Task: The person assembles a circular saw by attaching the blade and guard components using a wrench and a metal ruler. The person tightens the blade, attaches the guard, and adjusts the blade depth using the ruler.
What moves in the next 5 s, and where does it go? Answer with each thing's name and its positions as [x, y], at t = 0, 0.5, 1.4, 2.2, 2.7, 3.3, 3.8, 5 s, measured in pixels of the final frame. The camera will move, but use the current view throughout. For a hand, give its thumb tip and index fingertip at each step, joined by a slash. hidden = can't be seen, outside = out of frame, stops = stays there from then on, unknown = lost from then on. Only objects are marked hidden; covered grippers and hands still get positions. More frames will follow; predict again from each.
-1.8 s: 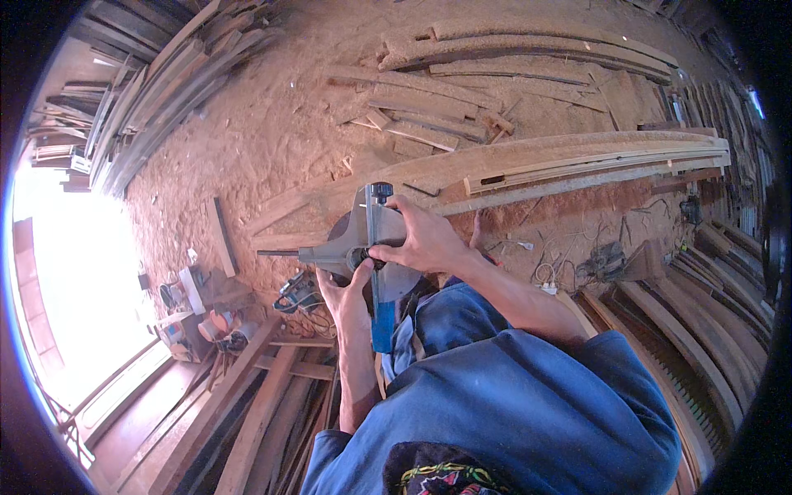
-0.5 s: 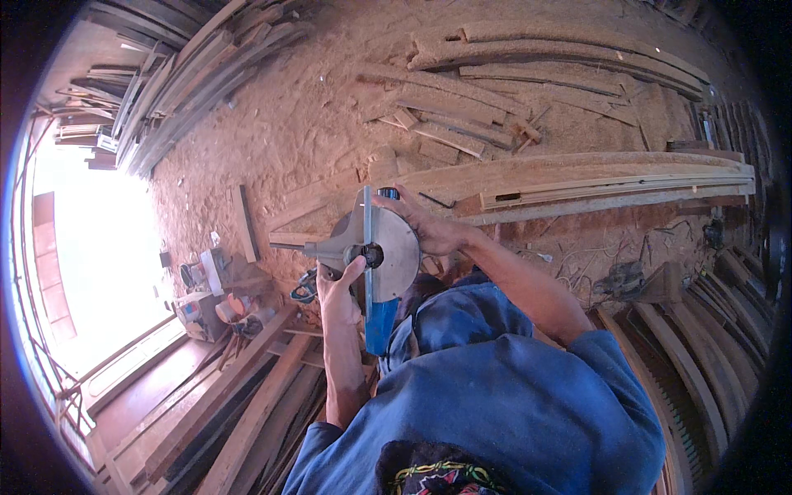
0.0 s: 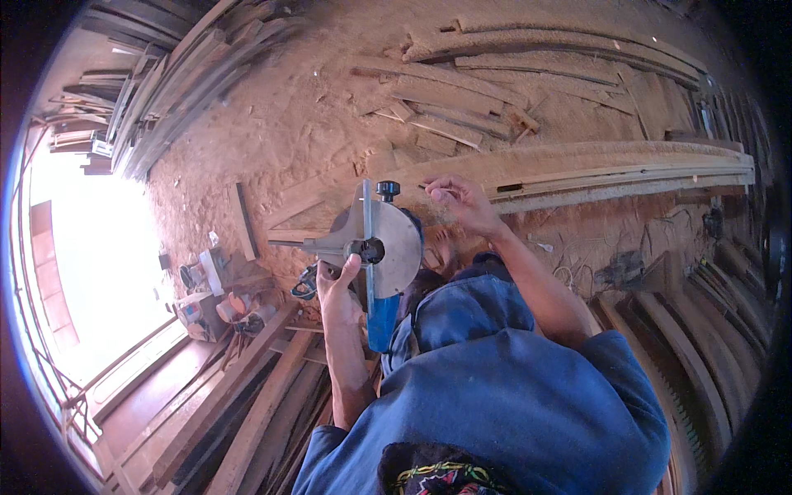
blue power router with round metal base and edge guide: [375, 251] [370, 248] [347, 233] [337, 228] [353, 202] [367, 195] [369, 194] [380, 200]
left hand: [357, 256]/[341, 240] [342, 253]/[337, 239] [289, 245]/[303, 232] [294, 239]/[304, 225] [329, 225]/[327, 214] [401, 240]/[385, 221] [366, 231]/[383, 211] [412, 245]/[380, 201]
right hand: [432, 198]/[423, 192] [401, 267]/[407, 208] [392, 252]/[390, 198] [377, 292]/[381, 261] [378, 293]/[388, 284] [402, 284]/[405, 281] [402, 284]/[404, 280] [423, 295]/[428, 290]

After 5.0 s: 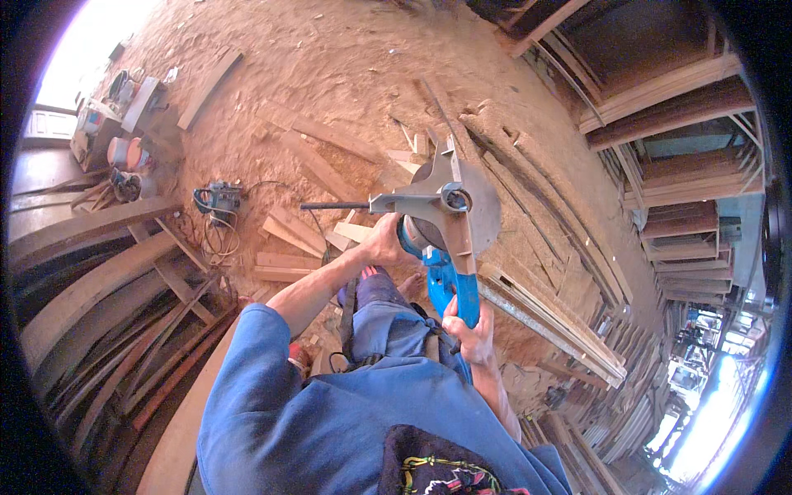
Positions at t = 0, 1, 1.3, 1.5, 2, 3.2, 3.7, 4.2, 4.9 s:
blue power router with round metal base and edge guide: [445, 217] [444, 236] [445, 237] [446, 236] [449, 236] [447, 240] stops
left hand: [416, 264]/[416, 210] [422, 256]/[413, 197] [415, 257]/[421, 197] [420, 261]/[417, 214] [409, 253]/[424, 196] [401, 261]/[405, 211] [387, 213]/[393, 198] [399, 214]/[406, 196] [384, 234]/[390, 227]
right hand: [446, 318]/[449, 316] [436, 326]/[440, 326] [437, 310]/[436, 317] [435, 303]/[433, 319] [440, 303]/[437, 318] stops

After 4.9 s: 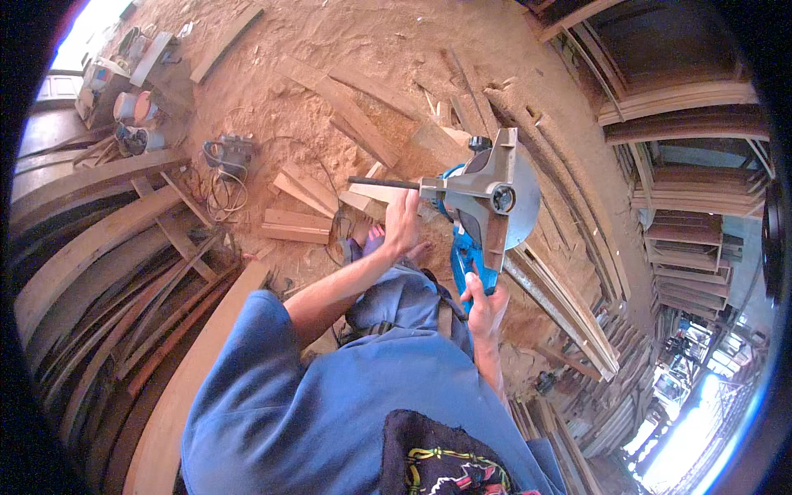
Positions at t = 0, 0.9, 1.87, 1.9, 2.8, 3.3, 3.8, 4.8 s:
blue power router with round metal base and edge guide: [486, 210] [484, 211] [484, 209] [484, 208] [442, 170] [449, 164] [434, 121] [488, 204]
steel try square ruler with dark handle: hidden hidden hidden hidden [367, 395] [354, 387] [351, 389] [525, 202]
left hand: [417, 194]/[421, 188] [424, 247]/[419, 253] [459, 224]/[481, 191] [458, 223]/[481, 190] [454, 140]/[466, 123] [496, 159]/[509, 145] [480, 116]/[488, 97] [475, 216]/[482, 182]
right hand: [471, 273]/[464, 290] [462, 273]/[454, 287] [466, 212]/[470, 204] [464, 211]/[468, 202] [345, 370]/[338, 372] [352, 376]/[344, 374] [344, 381]/[339, 380] [483, 215]/[494, 220]

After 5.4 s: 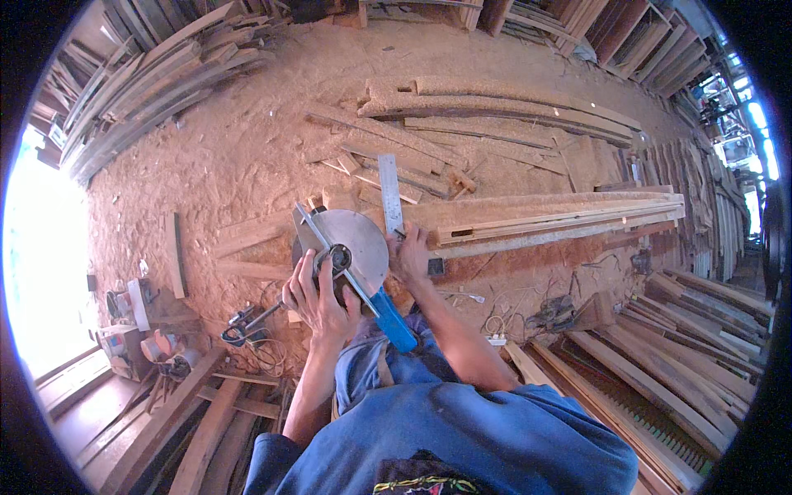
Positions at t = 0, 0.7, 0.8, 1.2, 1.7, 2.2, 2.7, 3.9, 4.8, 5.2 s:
steel try square ruler with dark handle: [392, 203] [393, 206] [394, 207] [395, 201] [390, 204] [388, 206] [396, 209] [470, 217] [294, 213] [288, 214]
left hand: [347, 286]/[327, 256] [345, 279]/[330, 257] [345, 279]/[330, 257] [346, 285]/[328, 259] [345, 283]/[333, 256] [342, 281]/[332, 266] [328, 265]/[323, 257] [321, 267]/[332, 258] [329, 267]/[329, 245] [343, 286]/[333, 260]
right hand: [394, 241]/[406, 227] [412, 243]/[414, 223] [411, 241]/[412, 223] [402, 259]/[409, 238] [387, 260]/[403, 231] [393, 265]/[402, 241] [398, 265]/[411, 246] [457, 287]/[458, 271] [355, 254]/[355, 227] [353, 252]/[355, 226]

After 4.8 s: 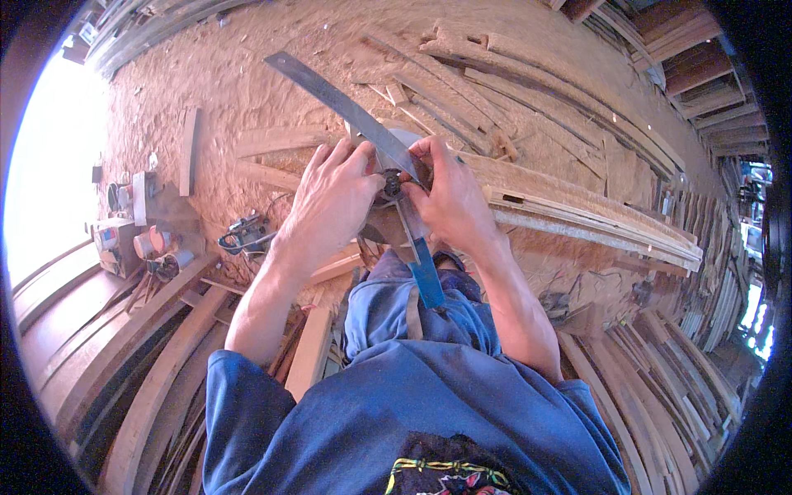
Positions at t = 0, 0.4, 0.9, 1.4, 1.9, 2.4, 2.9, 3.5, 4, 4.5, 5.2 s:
steel try square ruler with dark handle: [360, 119] [354, 118] [361, 118] [353, 126] [353, 127] [466, 137] [474, 144] [465, 149] stops
left hand: [376, 192]/[381, 167] [385, 217]/[383, 185] [389, 214]/[382, 193] [386, 213]/[384, 191] [385, 213]/[384, 190] [313, 234]/[300, 202] [359, 230]/[336, 191] [385, 217]/[375, 183] [388, 217]/[376, 187] [388, 220]/[376, 188] [300, 229]/[299, 214]
right hand: [409, 185]/[417, 156] [407, 182]/[417, 155] [410, 185]/[420, 161] [408, 189]/[419, 165] [403, 191]/[419, 166] [500, 163]/[505, 127] [498, 168]/[506, 124] [492, 166]/[495, 125] stops

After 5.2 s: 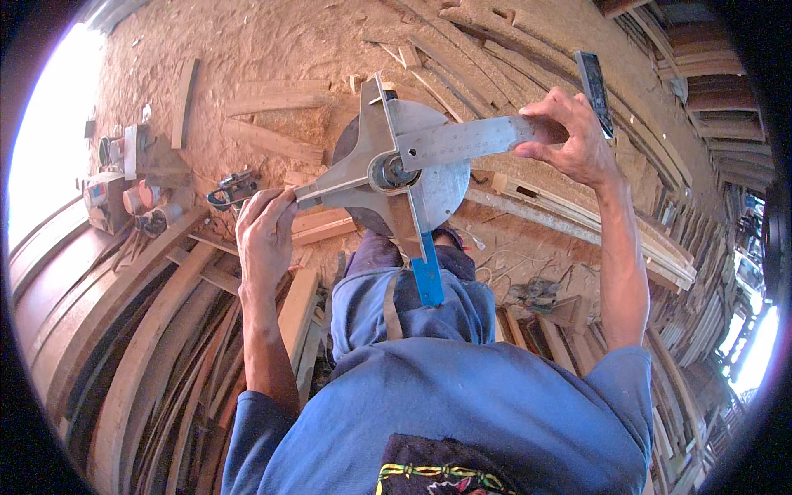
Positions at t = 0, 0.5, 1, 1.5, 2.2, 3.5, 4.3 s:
left hand: [291, 206]/[290, 189] [292, 205]/[290, 192] [387, 204]/[383, 183] [386, 183]/[375, 161] [386, 171]/[381, 158] [400, 183]/[385, 167] [404, 184]/[386, 168]

